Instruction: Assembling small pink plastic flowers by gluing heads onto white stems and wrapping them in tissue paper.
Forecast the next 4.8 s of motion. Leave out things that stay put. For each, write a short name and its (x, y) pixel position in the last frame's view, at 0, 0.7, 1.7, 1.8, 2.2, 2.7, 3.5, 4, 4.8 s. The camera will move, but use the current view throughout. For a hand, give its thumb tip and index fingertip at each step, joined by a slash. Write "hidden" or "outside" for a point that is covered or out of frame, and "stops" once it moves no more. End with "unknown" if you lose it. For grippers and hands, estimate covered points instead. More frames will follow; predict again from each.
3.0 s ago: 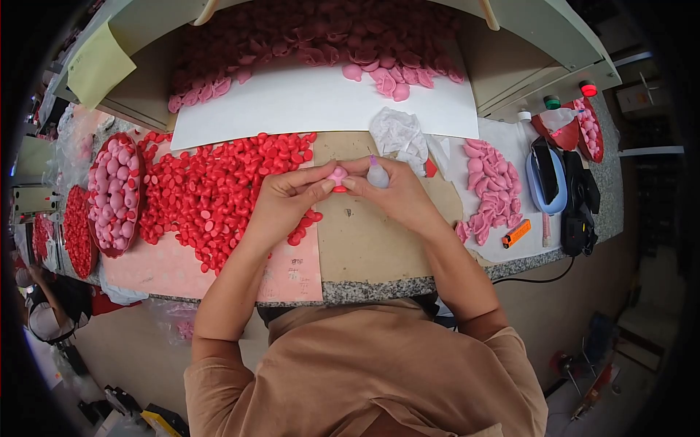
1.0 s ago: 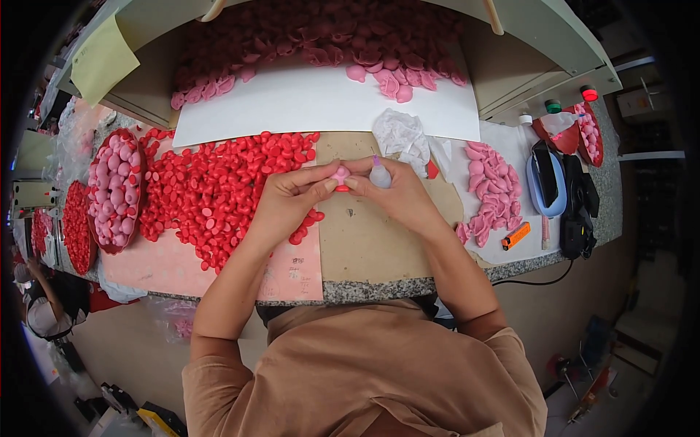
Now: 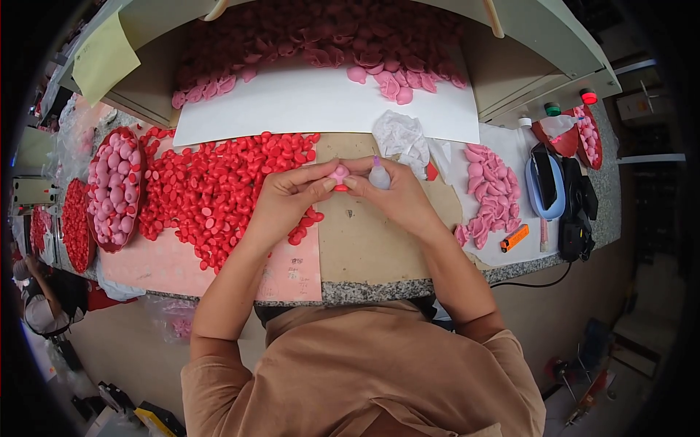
pink plastic ball with red cap: (340, 176) (341, 176) (332, 171) (334, 173) (342, 187) (353, 204) (338, 178) stops
small glue bottle with purple tip: (378, 175) (380, 173) (431, 153) (425, 160) (372, 173) (378, 176) (421, 166) (399, 164) (375, 172)
crumpled white tissue: (401, 138) (401, 138) (378, 142) (372, 162) (333, 184) (337, 191) (379, 177) (382, 181) (366, 173)
left hand: (330, 182)/(336, 163) (330, 180)/(336, 161) (334, 184)/(336, 151) (337, 189)/(337, 152) (343, 203)/(345, 170) (348, 212)/(350, 184) (337, 198)/(340, 160) (334, 194)/(333, 156) (339, 194)/(339, 163)
right hand: (348, 182)/(343, 170) (349, 179)/(343, 167) (403, 141)/(406, 134) (391, 153)/(390, 145) (343, 181)/(350, 168) (348, 190)/(356, 173) (386, 166)/(385, 164) (373, 171)/(379, 160) (345, 183)/(344, 169)

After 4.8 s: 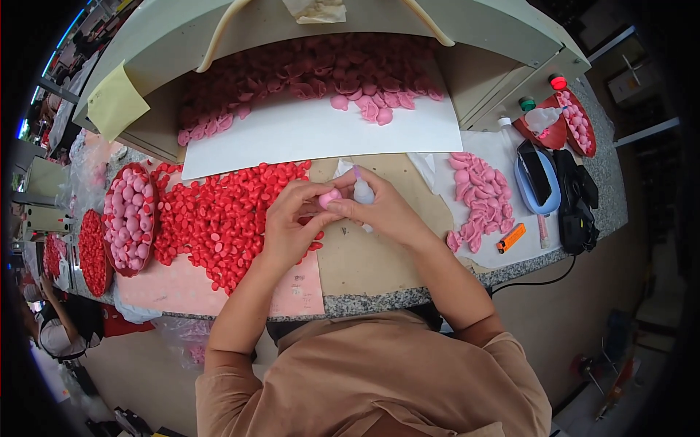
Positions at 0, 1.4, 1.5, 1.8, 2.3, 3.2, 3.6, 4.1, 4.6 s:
pink plastic ball with red cap: (329, 199) (333, 199) (333, 199) (325, 191) (330, 190) (323, 187) (329, 189) (328, 189) (276, 181)
small glue bottle with purple tip: (362, 190) (369, 188) (369, 188) (369, 194) (369, 194) (366, 194) (370, 187) (370, 190) (380, 187)
left hand: (333, 214)/(329, 186) (327, 204)/(330, 180) (327, 204)/(330, 180) (326, 205)/(309, 157) (326, 210)/(323, 172) (326, 203)/(312, 173) (325, 202)/(325, 169) (325, 201)/(325, 170) (285, 194)/(273, 170)
right hand: (335, 203)/(334, 191) (340, 202)/(336, 190) (340, 202)/(336, 190) (338, 207)/(331, 184) (339, 205)/(336, 181) (336, 200)/(329, 176) (340, 194)/(336, 174) (342, 196)/(335, 180) (356, 187)/(350, 172)

